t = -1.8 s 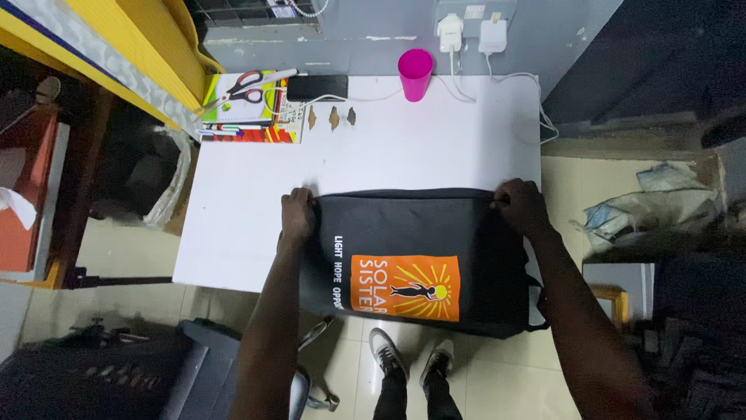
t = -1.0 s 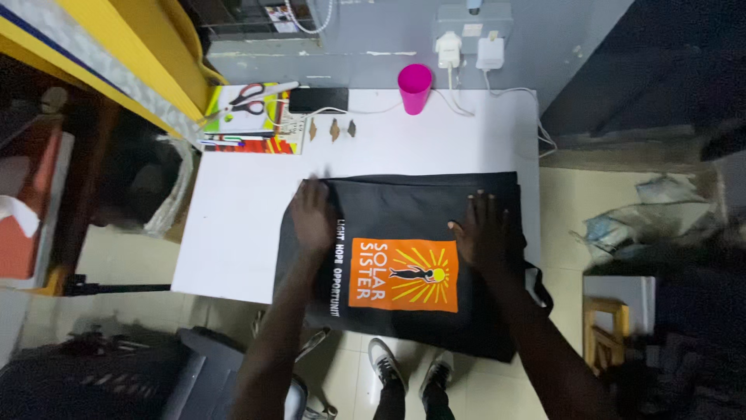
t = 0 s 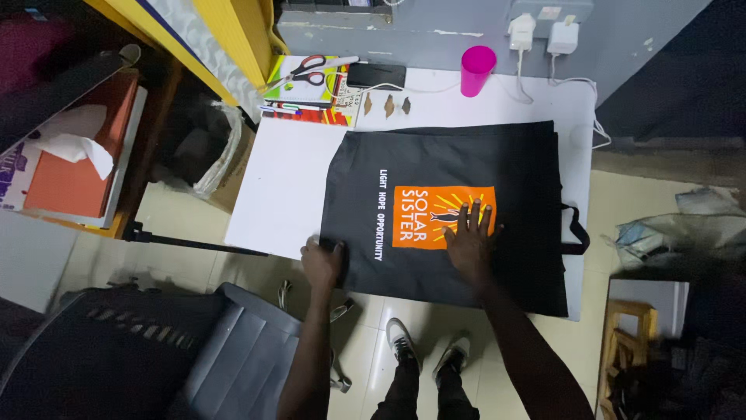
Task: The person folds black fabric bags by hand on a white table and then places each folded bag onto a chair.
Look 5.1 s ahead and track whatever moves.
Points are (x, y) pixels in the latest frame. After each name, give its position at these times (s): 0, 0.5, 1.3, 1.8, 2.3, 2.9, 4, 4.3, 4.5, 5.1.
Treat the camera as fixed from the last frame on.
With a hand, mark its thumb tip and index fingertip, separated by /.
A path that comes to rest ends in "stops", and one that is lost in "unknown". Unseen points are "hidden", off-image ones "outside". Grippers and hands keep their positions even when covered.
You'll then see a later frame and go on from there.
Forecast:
black Solar Sister fabric bag: (445, 215) (446, 216) (452, 205) (472, 215) (467, 218) (470, 223) (459, 229) (447, 218) stops
left hand: (340, 244)/(311, 238) (341, 225)/(336, 205) (494, 237)/(502, 220) (467, 249)/(447, 219) (449, 252)/(421, 210) (410, 251)/(415, 221) (404, 262)/(407, 254) (411, 255)/(406, 234) (405, 265)/(397, 257) (400, 245)/(388, 260)
right hand: (444, 229)/(464, 206) (423, 240)/(438, 215) (508, 210)/(490, 217) (507, 222)/(520, 217) (508, 226)/(514, 222) (513, 247)/(511, 234) (511, 277)/(506, 263) (496, 235)/(508, 246) (499, 234)/(507, 246) (504, 221)/(514, 232)

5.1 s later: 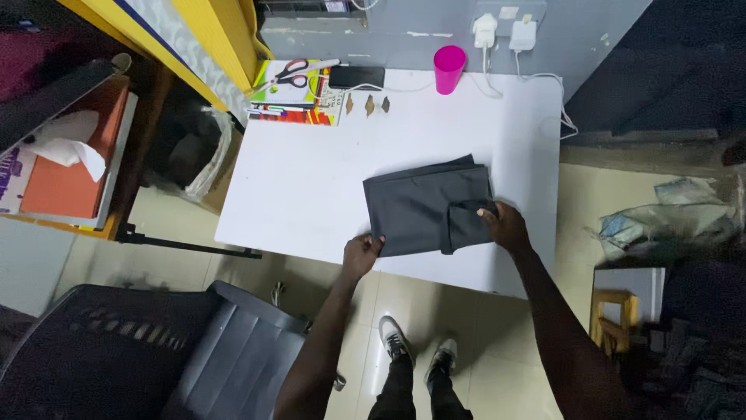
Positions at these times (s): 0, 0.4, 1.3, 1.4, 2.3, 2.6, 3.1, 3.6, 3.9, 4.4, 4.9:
black Solar Sister fabric bag: (429, 208) (425, 210) (420, 214) (421, 213) (415, 262) (352, 300) (236, 391) (211, 376) (220, 371) (214, 374) (225, 371)
left hand: (383, 236)/(371, 252) (391, 237)/(366, 213) (404, 236)/(384, 210) (405, 234)/(384, 208) (354, 251)/(361, 259) (297, 319)/(300, 312) outside (215, 395)/(188, 388) (221, 384)/(198, 383) (233, 392)/(212, 378) (318, 390)/(320, 390)
right hand: (481, 210)/(492, 221) (468, 209)/(492, 191) (433, 222)/(443, 188) (437, 214)/(448, 185) (445, 237)/(459, 236) (379, 268)/(394, 255) (250, 363)/(262, 338) (222, 378)/(213, 356) (229, 374)/(223, 349) (233, 383)/(222, 359) (321, 403)/(316, 385)

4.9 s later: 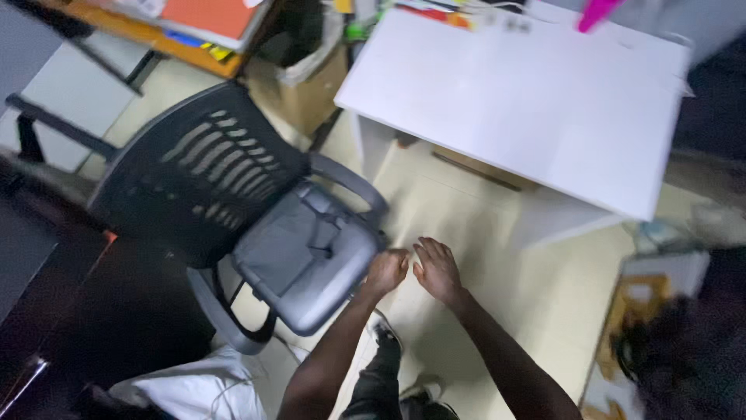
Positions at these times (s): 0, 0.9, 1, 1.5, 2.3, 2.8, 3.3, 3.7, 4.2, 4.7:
black Solar Sister fabric bag: hidden outside outside outside outside outside outside (712, 278) (570, 199) (524, 157)
left hand: (407, 258)/(406, 261) (720, 419)/(722, 419) outside outside outside outside outside outside (639, 139)/(636, 135) (483, 59)/(480, 62)
right hand: (415, 264)/(414, 247) outside/(716, 416) outside outside outside outside outside outside (641, 231)/(647, 216) (648, 160)/(649, 150)

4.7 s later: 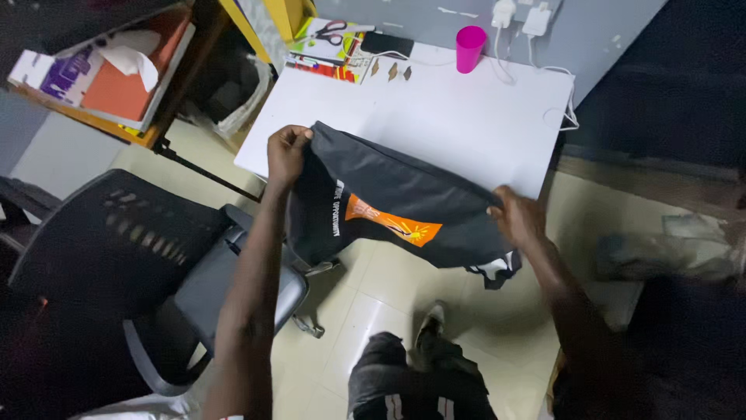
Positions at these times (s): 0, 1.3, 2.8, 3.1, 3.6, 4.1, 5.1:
black Solar Sister fabric bag: (394, 204) (422, 166) (416, 163) (420, 164) (428, 168) (429, 178) (427, 179)
left hand: (312, 131)/(311, 133) (344, 146)/(319, 136) (441, 178)/(441, 181) (435, 174)/(433, 162) (410, 182)/(395, 157) (364, 196)/(379, 177) (366, 193)/(365, 202)
right hand: (491, 209)/(494, 198) (443, 166)/(466, 145) (468, 164)/(465, 159) (466, 175)/(474, 161) (437, 166)/(452, 146) (468, 209)/(464, 184) (462, 216)/(468, 216)

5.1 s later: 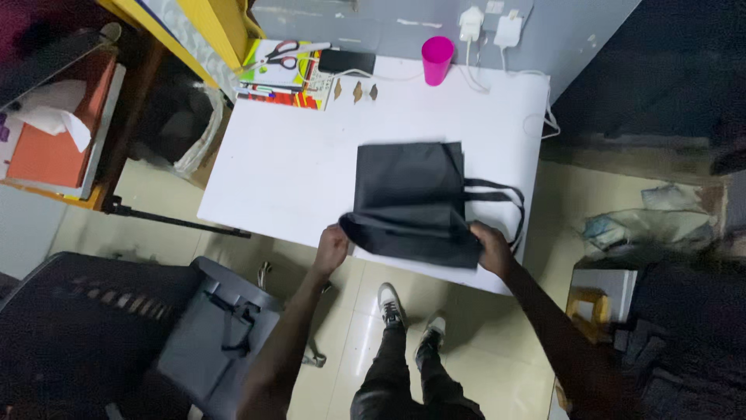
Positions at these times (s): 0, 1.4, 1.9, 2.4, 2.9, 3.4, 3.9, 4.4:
black Solar Sister fabric bag: (410, 204) (418, 191) (418, 191) (413, 218) (340, 272) (222, 353) (196, 353) (205, 340)
left hand: (349, 233)/(349, 243) (405, 185)/(388, 160) (393, 184)/(374, 159) (365, 205)/(362, 209) (295, 283)/(298, 281) (181, 386)/(178, 387) (186, 374)/(156, 375) (199, 349)/(175, 348)
right hand: (454, 245)/(460, 244) (422, 181)/(438, 155) (443, 177)/(459, 154) (446, 200)/(459, 208) (352, 246)/(366, 239) (230, 314)/(237, 299) (201, 330)/(192, 308) (207, 336)/(198, 317)

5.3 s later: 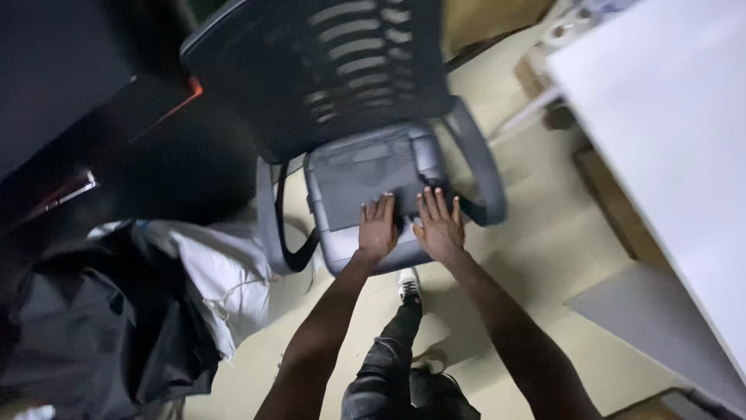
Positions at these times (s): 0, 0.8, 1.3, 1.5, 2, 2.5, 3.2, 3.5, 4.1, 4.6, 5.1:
left hand: (395, 229)/(390, 195) outside outside outside outside outside outside outside outside outside outside
right hand: (411, 225)/(418, 196) outside outside outside outside outside outside outside outside outside outside

